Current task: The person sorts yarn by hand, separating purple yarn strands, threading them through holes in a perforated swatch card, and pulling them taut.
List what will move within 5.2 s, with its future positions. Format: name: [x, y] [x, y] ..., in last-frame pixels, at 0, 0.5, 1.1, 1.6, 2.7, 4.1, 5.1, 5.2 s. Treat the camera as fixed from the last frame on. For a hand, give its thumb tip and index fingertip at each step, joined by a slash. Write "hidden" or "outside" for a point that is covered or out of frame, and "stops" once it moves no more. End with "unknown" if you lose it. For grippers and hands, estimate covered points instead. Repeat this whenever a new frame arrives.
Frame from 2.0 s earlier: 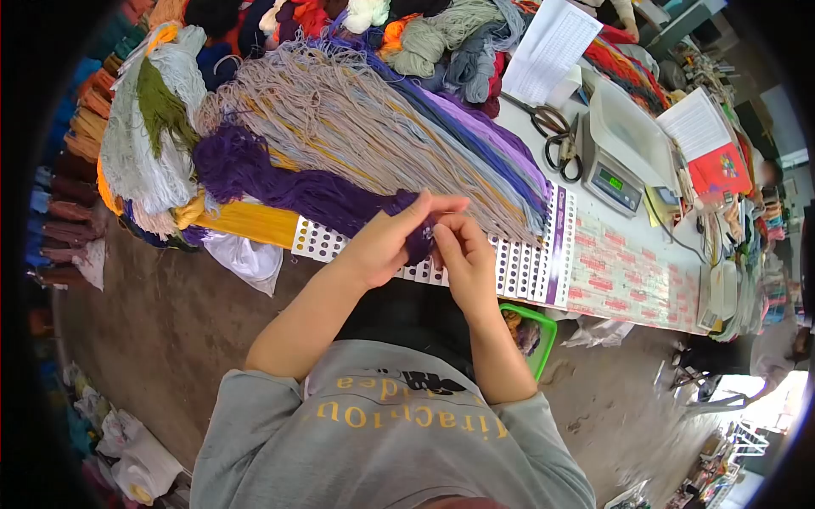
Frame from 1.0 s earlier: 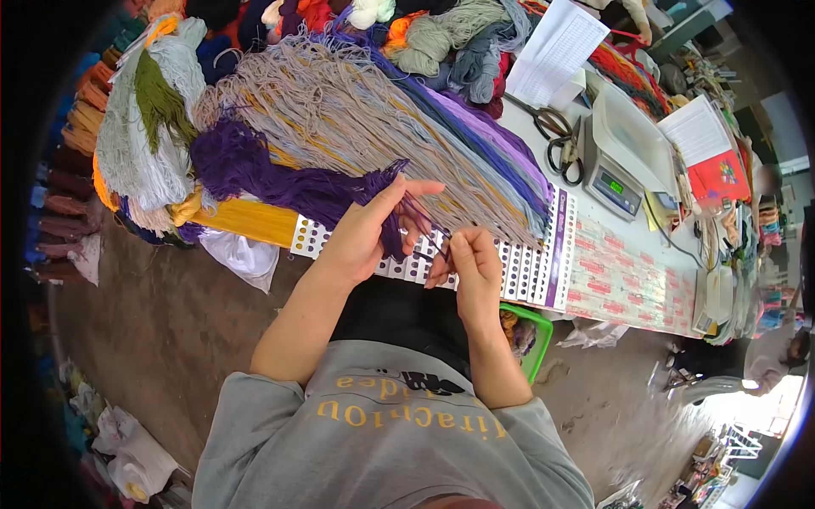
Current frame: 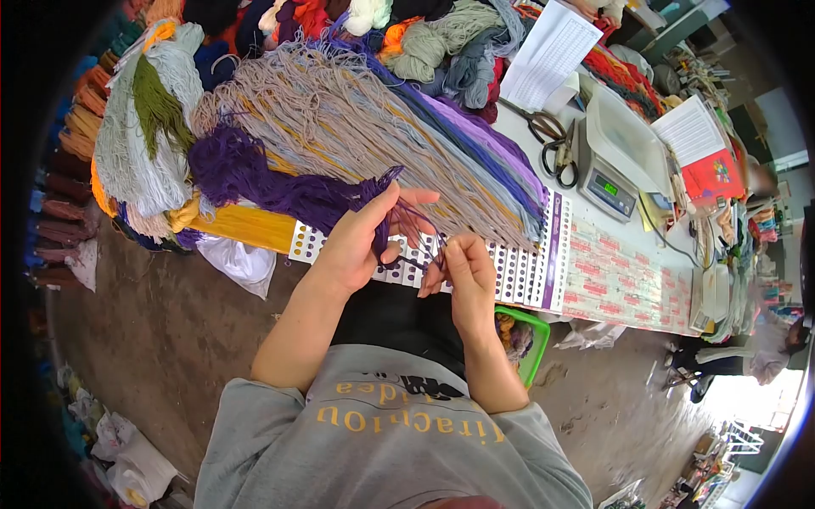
dark purple yarn skein: [298, 195] [292, 201] [293, 202] [288, 203] [288, 209] [281, 207] [218, 134] [198, 144]
small bunch of purple yarn strands: [430, 229] [426, 240] [430, 238] [459, 224] [435, 241] [422, 237] [629, 224] [657, 285]
left hand: [390, 184]/[428, 198] [385, 187]/[424, 204] [390, 188]/[428, 209] [379, 183]/[427, 227] [363, 187]/[411, 206] [342, 178]/[400, 182] [88, 96]/[93, 95] unknown
right hand: [455, 244]/[444, 252] [449, 255]/[439, 260] [449, 256]/[438, 263] [493, 234]/[476, 241] [448, 256]/[439, 267] [428, 257]/[422, 265] [726, 291]/[721, 291] [737, 301]/[732, 300]

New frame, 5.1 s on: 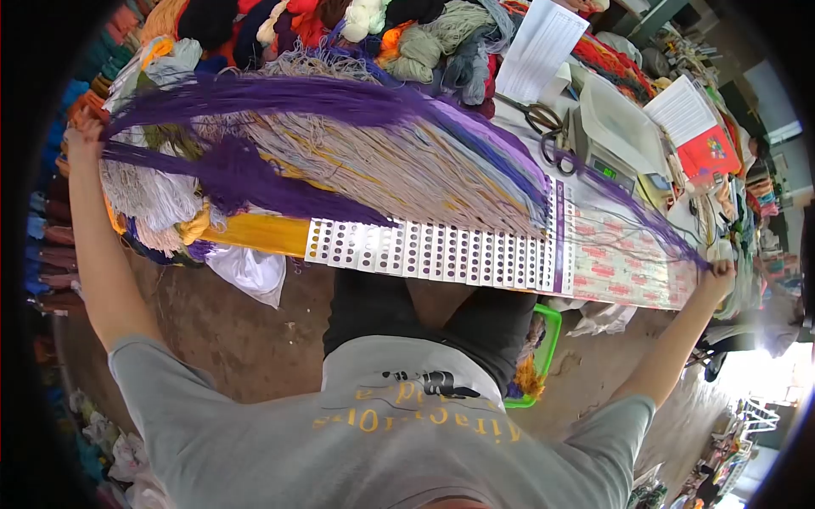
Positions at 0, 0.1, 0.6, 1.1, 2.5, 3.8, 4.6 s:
dark purple yarn skein: [223, 146] [204, 157] [273, 204] [276, 204] [291, 197] [285, 200] [253, 192]
small bunch of purple yarn strands: [630, 206] [662, 262] [531, 247] [517, 247] [495, 246] [401, 225] [336, 181]
left hand: [88, 114]/[94, 113] [78, 111]/[83, 106] [358, 199]/[380, 207] [407, 234]/[409, 229] [404, 210]/[402, 210] [396, 227]/[397, 222] [239, 131]/[240, 120]
right hand: [730, 263]/[725, 263] [741, 271]/[737, 271] [443, 233]/[446, 221] [423, 231]/[427, 228] [420, 232]/[424, 221] [413, 238]/[427, 222] [412, 237]/[425, 224]

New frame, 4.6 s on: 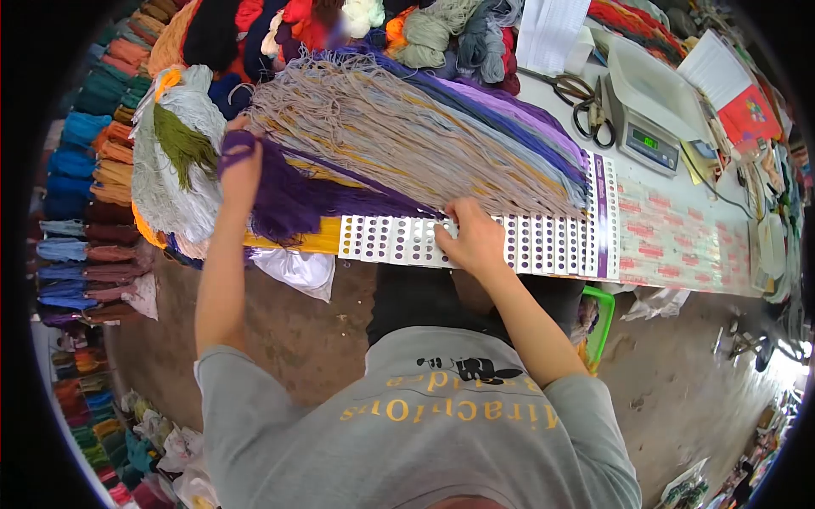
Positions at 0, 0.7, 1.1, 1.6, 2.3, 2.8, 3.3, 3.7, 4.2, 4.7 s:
dark purple yarn skein: [280, 197] [305, 196] [294, 192] [320, 205] [315, 214] [307, 217] [306, 215] [302, 213] [294, 217] [306, 216]
small bunch of purple yarn strands: [357, 178] [378, 195] [389, 196] hidden hidden hidden hidden hidden hidden hidden
small bunch of purple yarn strands: hidden hidden hidden hidden hidden hidden [452, 212] [451, 221] [475, 197] [453, 218]
left hand: [257, 143]/[256, 133] [424, 217]/[426, 209] [392, 199]/[392, 193] [465, 173]/[498, 185] [414, 182]/[459, 182] [416, 191]/[464, 194] [409, 184]/[458, 188] [394, 179]/[444, 190] [380, 180]/[435, 213] [416, 194]/[468, 199]
right hand: [440, 227]/[453, 213] [441, 227]/[453, 212] [441, 227]/[453, 213] [467, 209]/[465, 205] [532, 177]/[474, 173] [464, 210]/[458, 204] [470, 221]/[464, 232] [475, 224]/[469, 238] [518, 198]/[504, 209] [444, 226]/[445, 227]

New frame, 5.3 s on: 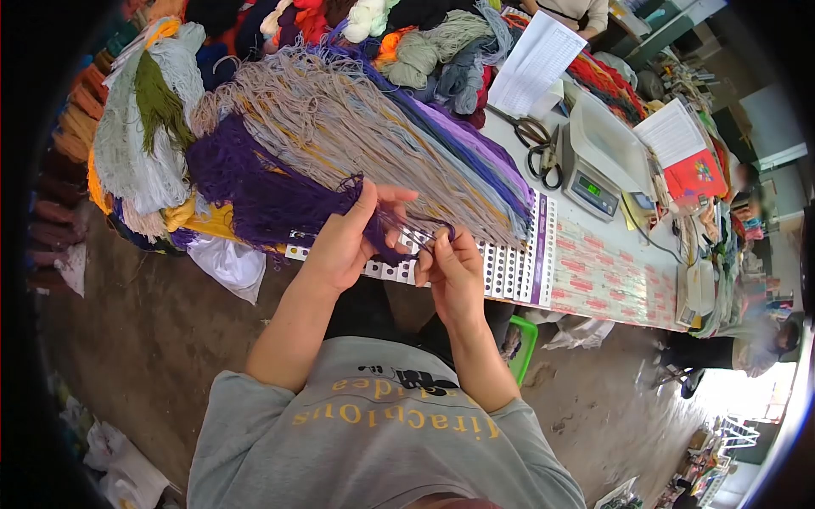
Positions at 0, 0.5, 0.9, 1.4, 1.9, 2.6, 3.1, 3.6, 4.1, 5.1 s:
dark purple yarn skein: [278, 204] [285, 194] [286, 188] [272, 204] [272, 202] [288, 187] [225, 167] [260, 188] [270, 189] [283, 185]
small bunch of purple yarn strands: [430, 227] [431, 223] [434, 225] [418, 234] [414, 230] [514, 221] [594, 278] [517, 267] [515, 266] [509, 264]
left hand: [364, 181]/[409, 197] [370, 180]/[410, 196] [371, 181]/[413, 196] [368, 182]/[413, 198] [367, 182]/[412, 197] [180, 111]/[174, 142] unknown
right hand: [447, 234]/[436, 241] [445, 233]/[434, 245] [446, 235]/[434, 249] [419, 245]/[415, 258] [422, 243]/[416, 253] [654, 249]/[652, 242] [720, 288]/[715, 285] [438, 239]/[436, 233] [423, 238]/[423, 237] [395, 248]/[393, 239]

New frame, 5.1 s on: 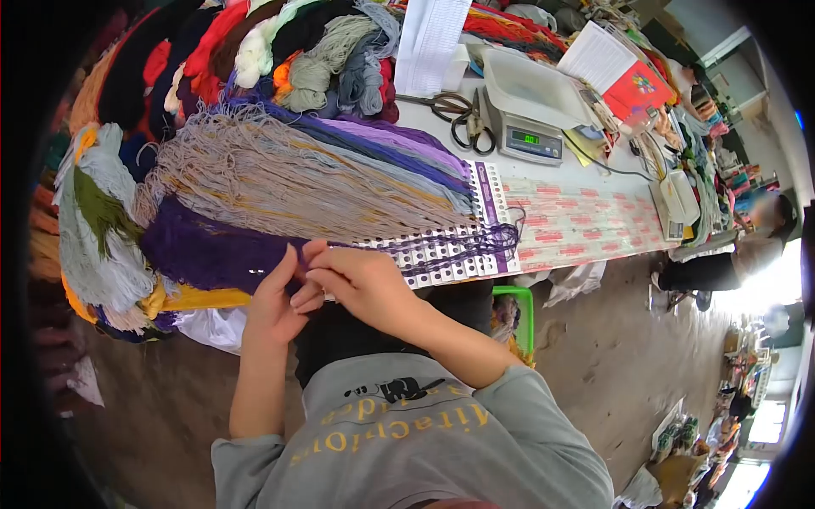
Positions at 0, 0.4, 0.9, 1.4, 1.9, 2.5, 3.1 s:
small bunch of purple yarn strands: [439, 248] [418, 257] stops
left hand: [285, 245]/[314, 252] [301, 236]/[323, 239] [307, 233]/[327, 235] stops
right hand: [319, 273]/[316, 264] [356, 257]/[353, 268] [364, 250]/[356, 264] [364, 251]/[360, 265] [369, 248]/[360, 262] [364, 253]/[360, 267] [367, 255]/[362, 271]

